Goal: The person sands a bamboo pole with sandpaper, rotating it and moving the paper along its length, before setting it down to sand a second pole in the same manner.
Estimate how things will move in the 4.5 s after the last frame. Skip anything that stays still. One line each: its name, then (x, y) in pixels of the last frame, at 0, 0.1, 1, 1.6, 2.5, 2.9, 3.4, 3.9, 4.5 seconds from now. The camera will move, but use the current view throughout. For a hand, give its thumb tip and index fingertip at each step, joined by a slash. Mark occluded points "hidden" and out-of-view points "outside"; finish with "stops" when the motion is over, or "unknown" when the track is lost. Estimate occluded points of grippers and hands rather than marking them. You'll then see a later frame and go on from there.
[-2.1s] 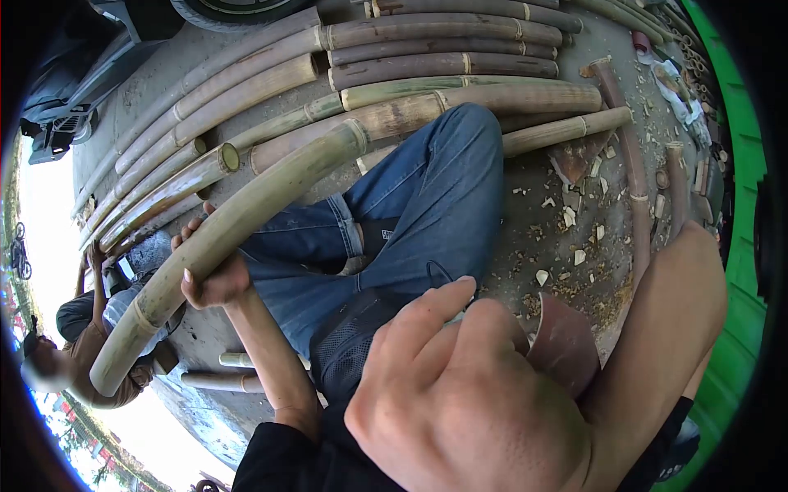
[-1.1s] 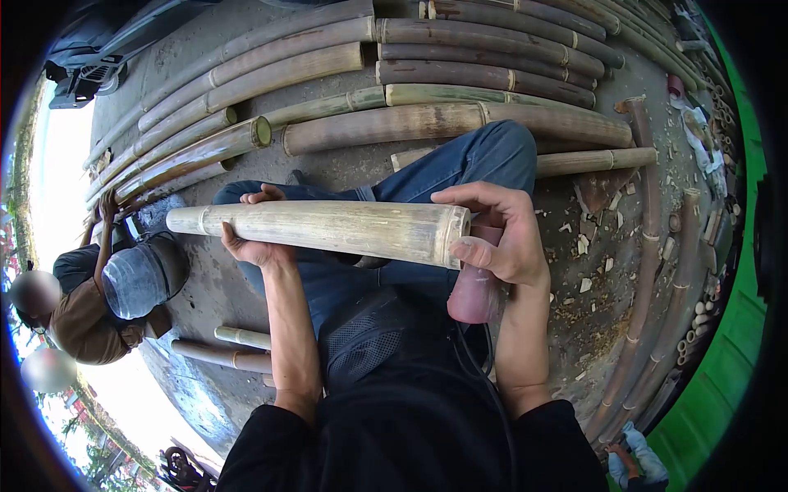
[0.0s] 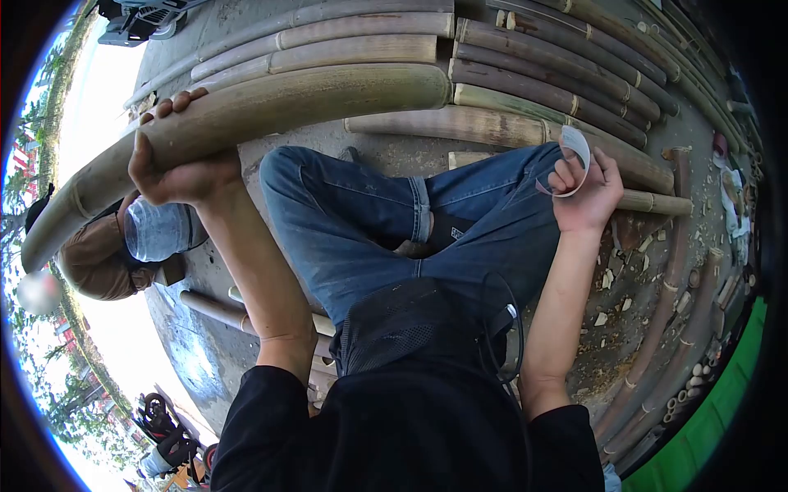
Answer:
pale green bamboo pole: (215, 123) (206, 129) (284, 115) (300, 105) (381, 38) (335, 25) (377, 2) outside outside
maroon sandpaper sheet: (571, 162) (537, 159) (431, 97) (404, 86) outside (429, 66) outside (414, 49) outside
left hand: (141, 150)/(151, 113) (180, 132)/(184, 100) (300, 101)/(283, 85) (337, 79)/(316, 71) unknown
right hand: (600, 151)/(577, 133) (562, 163)/(540, 136) (432, 115)/(430, 108) (405, 109)/(399, 79) (250, 9)/outside (421, 74)/(417, 75) outside (401, 57)/(407, 33) outside

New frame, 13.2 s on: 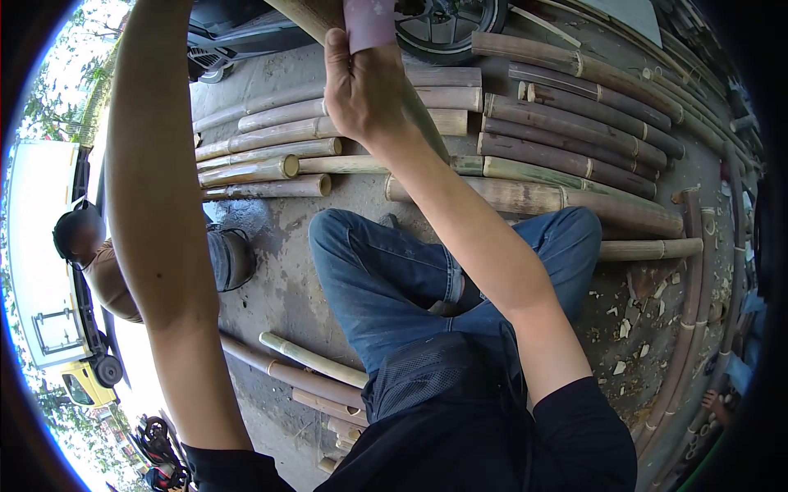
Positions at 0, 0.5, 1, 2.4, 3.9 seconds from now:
pale green bamboo pole: hidden (372, 71) (391, 73) (371, 77) hidden
maroon sandpaper sheet: hidden (393, 74) (456, 157) (443, 133) hidden

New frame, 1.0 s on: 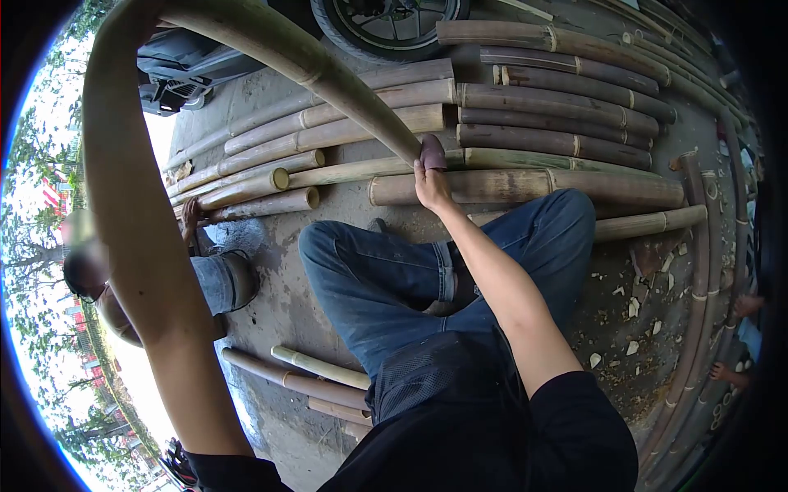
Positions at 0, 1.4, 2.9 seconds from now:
pale green bamboo pole: (339, 86) (319, 94) hidden
maroon sandpaper sheet: (432, 154) (415, 132) hidden
left hand: outside (167, 1)/outside outside
right hand: (416, 156)/(425, 137) (389, 153)/(406, 130) (169, 33)/outside

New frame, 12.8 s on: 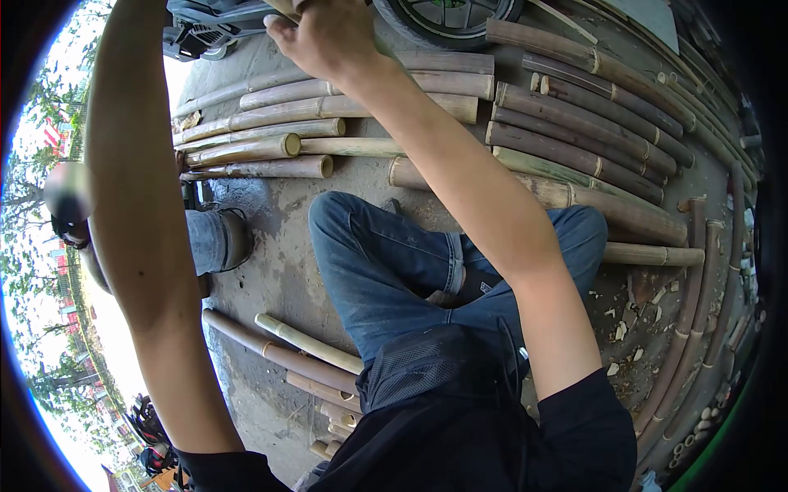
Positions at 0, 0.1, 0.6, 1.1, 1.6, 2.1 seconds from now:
pale green bamboo pole: hidden hidden (336, 58) (320, 72) (300, 92) (198, 293)
maroon sandpaper sheet: hidden hidden (337, 39) (391, 85) (430, 123) (326, 221)

